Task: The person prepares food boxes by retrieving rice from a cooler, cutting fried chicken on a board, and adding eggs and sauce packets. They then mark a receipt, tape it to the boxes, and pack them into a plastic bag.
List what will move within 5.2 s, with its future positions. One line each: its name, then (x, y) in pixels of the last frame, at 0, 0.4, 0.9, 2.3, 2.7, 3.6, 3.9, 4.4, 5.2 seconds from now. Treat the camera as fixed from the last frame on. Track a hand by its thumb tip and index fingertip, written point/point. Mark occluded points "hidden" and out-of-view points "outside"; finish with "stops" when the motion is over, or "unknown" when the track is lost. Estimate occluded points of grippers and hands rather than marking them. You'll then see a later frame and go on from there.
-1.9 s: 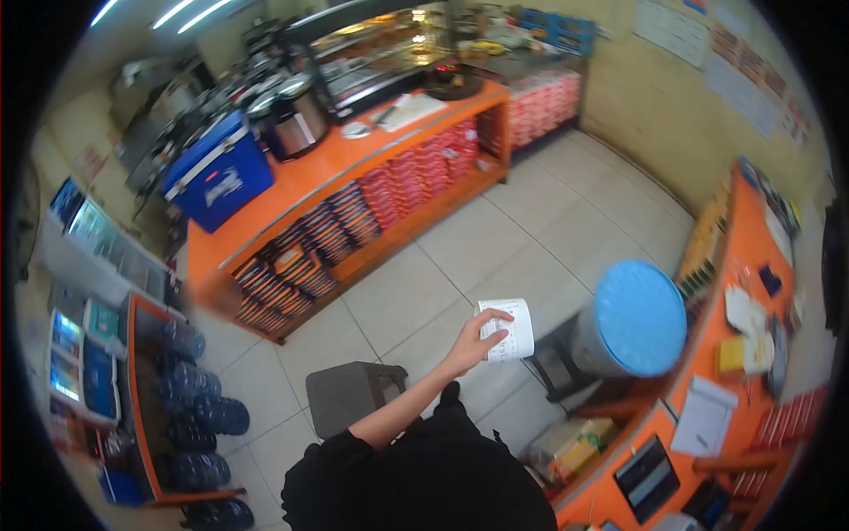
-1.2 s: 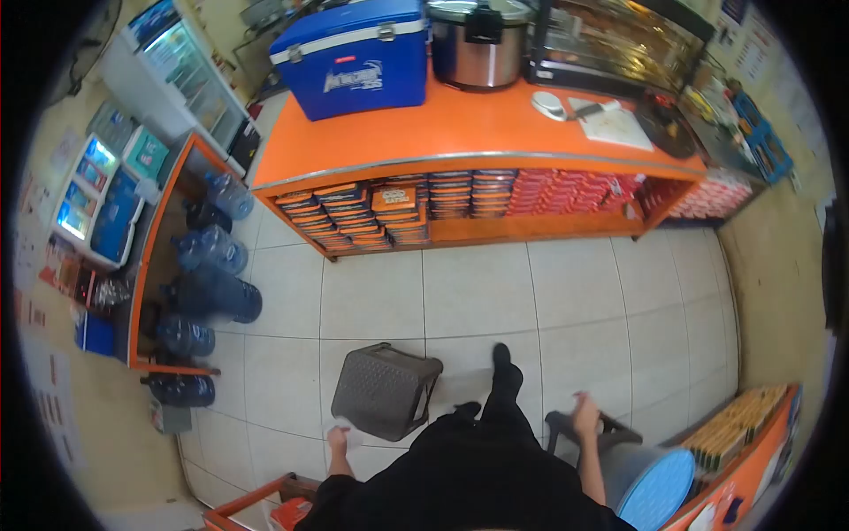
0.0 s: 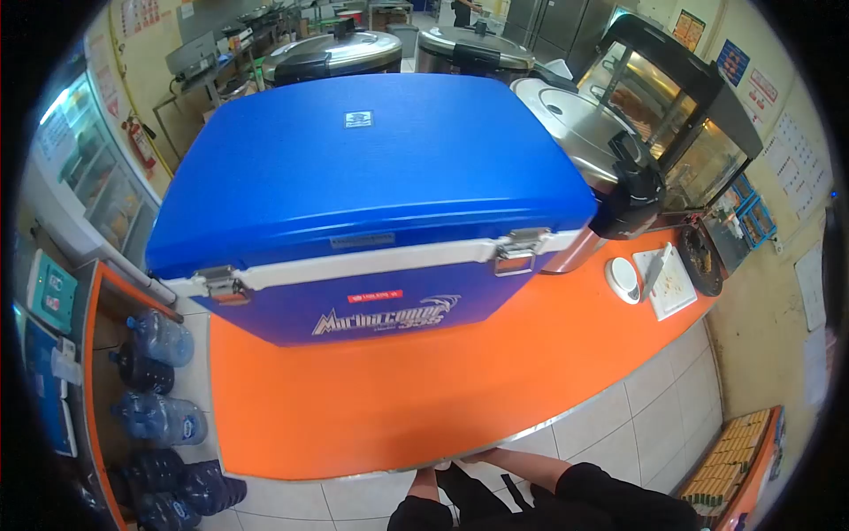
white paper receipts: hidden hidden (427, 489) (470, 502) outside outside (408, 513) (518, 475) (535, 502)
orange and white takeout box: hidden hidden (475, 469) (568, 326) (574, 326) (574, 326) (574, 326) (574, 326) (571, 458)
orange and white takeout box: hidden hidden hidden hidden hidden outside (473, 502) (462, 419) (432, 386)
left hand: (430, 433)/(426, 433) (432, 441)/(428, 442) (451, 479)/(444, 477) (479, 506)/(471, 494) outside outside/(418, 528) (438, 512)/(411, 499) (441, 466)/(455, 450) (536, 495)/(529, 470)
right hand: (446, 449)/(433, 434) (432, 452)/(421, 438) (463, 485)/(452, 469) (565, 342)/(563, 315) (447, 466)/(436, 457) outside (503, 517)/(506, 481) (574, 362)/(569, 349) (655, 446)/(632, 423)

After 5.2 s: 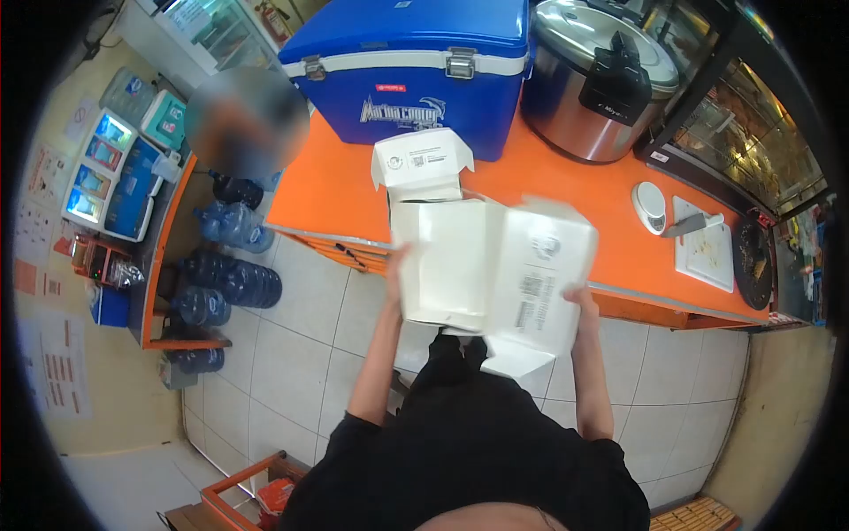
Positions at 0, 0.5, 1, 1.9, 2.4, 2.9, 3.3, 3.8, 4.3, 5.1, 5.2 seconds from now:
white paper receipts: (436, 284) (416, 276) (400, 244) (495, 204) (492, 208) (496, 198) (492, 202) (496, 197) (507, 184) (513, 158) (520, 147)
orange and white takeout box: (491, 272) (542, 212) (544, 214) (546, 236) (541, 238) (533, 247) (531, 248) (533, 244) (543, 236) (579, 224) (580, 223)
left hand: (425, 247)/(441, 239) (418, 280)/(410, 244) (400, 260)/(402, 235) (515, 208)/(518, 202) (521, 208)/(513, 220) (498, 229)/(494, 220) (499, 230)/(492, 216) (502, 229)/(499, 214) (509, 210)/(502, 205) (516, 166)/(521, 146) (522, 155)/(523, 128)
right hand: (555, 283)/(548, 254) (600, 194)/(600, 186) (573, 211)/(593, 202) (588, 248)/(594, 244) (566, 256)/(578, 251) (545, 269)/(562, 269) (547, 268)/(562, 271) (548, 266)/(562, 271) (561, 271)/(577, 260) (598, 258)/(612, 249) (602, 255)/(617, 249)

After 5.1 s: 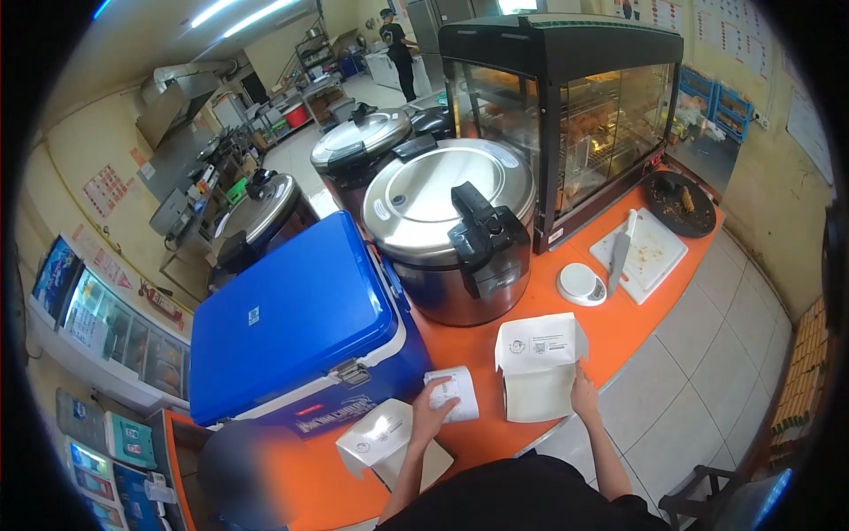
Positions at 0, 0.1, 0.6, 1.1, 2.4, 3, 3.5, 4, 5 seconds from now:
white paper receipts: (452, 394) (453, 391) (507, 374) (446, 403) (269, 452) (223, 397) (241, 401) (252, 401) (283, 472)
blue cooler lid: (288, 320) (288, 320) (288, 320) (288, 320) (288, 320) (235, 283) (238, 239) (238, 248) (238, 248)
left hand: (460, 399)/(451, 378) (460, 397)/(442, 371) (479, 395)/(439, 352) (402, 418)/(364, 387) (267, 458)/(255, 438) (229, 416)/(191, 385) (249, 416)/(223, 379) (258, 415)/(235, 382) (292, 493)/(295, 476)
right hand: (576, 380)/(581, 360) (578, 376)/(585, 358) (516, 359)/(518, 334) (461, 394)/(472, 332) (287, 448)/(260, 416) (294, 258)/(273, 260) (294, 228)/(287, 222) (327, 294)/(315, 283) (323, 321)/(318, 285)

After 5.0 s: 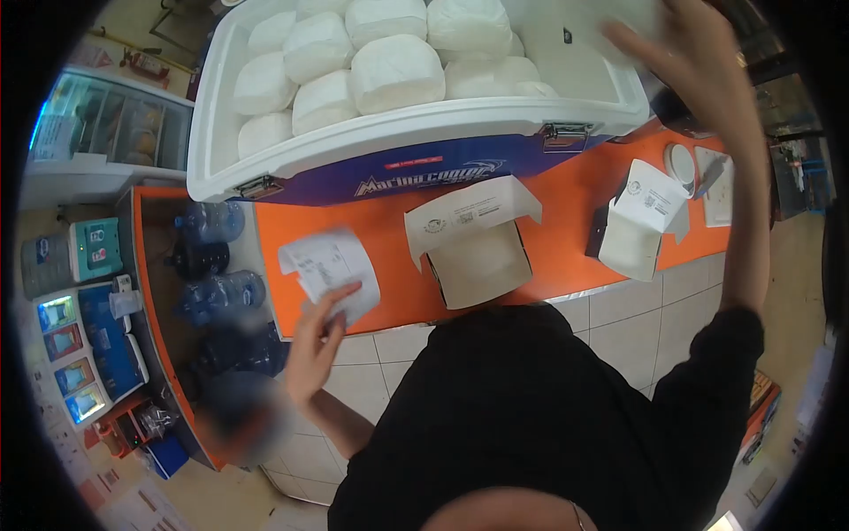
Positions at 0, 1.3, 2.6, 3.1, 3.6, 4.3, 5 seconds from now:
white paper receipts: (332, 275) (388, 262) (206, 16) (120, 38) (137, 280) outside outside
blue cooler lid: outside outside outside outside (400, 2) (415, 18) (414, 33)
wrapped white rice portion: (604, 33) hidden hidden hidden (476, 279) stops
wrapped white rice portion: hidden (508, 66) hidden hidden (612, 251) stops
left hand: (345, 315)/(355, 282) (450, 289)/(428, 260) outside/(204, 0) (109, 30)/(118, 22) (157, 264)/(130, 243) (538, 59)/outside (544, 63)/outside
right hand: (610, 43)/outside (531, 91)/(527, 62) unknown

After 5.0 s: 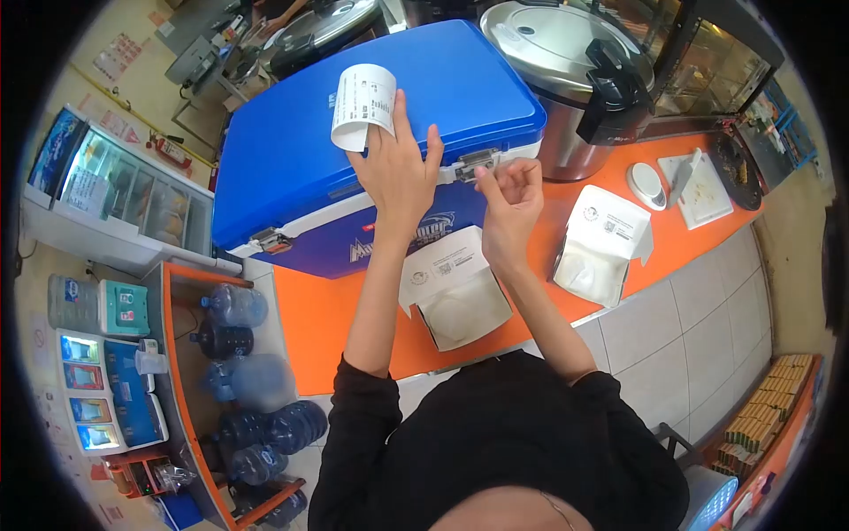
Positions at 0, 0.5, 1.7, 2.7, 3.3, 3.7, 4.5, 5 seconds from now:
white paper receipts: (363, 106) (389, 105) (415, 334) (756, 201) (755, 165) (762, 155) (779, 155) (791, 195)
orange and white takeout box: (601, 246) (601, 246) (613, 250) (805, 237) (774, 155) stops
orange and white takeout box: (454, 289) (454, 289) (464, 281) (770, 181) (760, 146) stops
blue cooler lid: (375, 129) (371, 102) stops
wrapped white rice portion: (458, 320) (458, 320) (458, 315) (762, 197) (760, 162) stops
wrapped white rice portion: (578, 272) (578, 272) (600, 279) (790, 245) (774, 168) (775, 163) (775, 163) hidden
left hand: (438, 128)/(400, 90) (457, 168)/(422, 103) (446, 334)/(441, 327) (760, 189)/(758, 187) (757, 162)/(753, 160) (763, 154)/(758, 151) (784, 161)/(779, 156) (795, 201)/(796, 198)
right hand: (480, 165)/(506, 168) (483, 182)/(509, 180) (653, 274)/(649, 264) (803, 269)/(801, 268) (782, 168)/(779, 168) (775, 117)/(773, 112) (777, 111)/(776, 111) (797, 171)/(787, 162)

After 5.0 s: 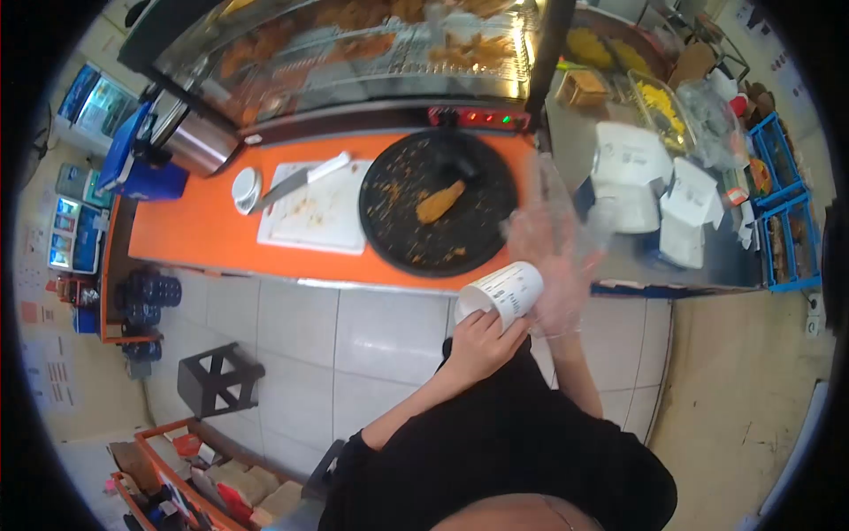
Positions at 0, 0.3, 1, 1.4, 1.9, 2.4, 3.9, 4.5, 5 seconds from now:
white paper receipts: (501, 295) (498, 336) (335, 219) (349, 187) (345, 182) (337, 182) (347, 129) (327, 38) (339, 46)
small fried chicken piece: (439, 202) (439, 202) (472, 121) (449, 61) (440, 62) hidden hidden hidden hidden
sliding glass warmer door: (385, 46) (385, 46) (385, 46) (395, 31) (332, 35) (333, 37) (333, 37) (321, 36) (322, 38)
left hand: (523, 320)/(525, 315) (505, 378)/(508, 371) (353, 226)/(356, 217) (365, 193)/(368, 187) (358, 187)/(361, 181) (346, 184)/(350, 179) (359, 138)/(366, 134) (344, 34)/(344, 25) (356, 40)/(350, 34)
right hand: (601, 248)/(561, 208) (500, 214)/(472, 192) (459, 125)/(463, 100) (443, 66)/(445, 43) (423, 67)/(426, 50) (412, 47)/(409, 37) unknown

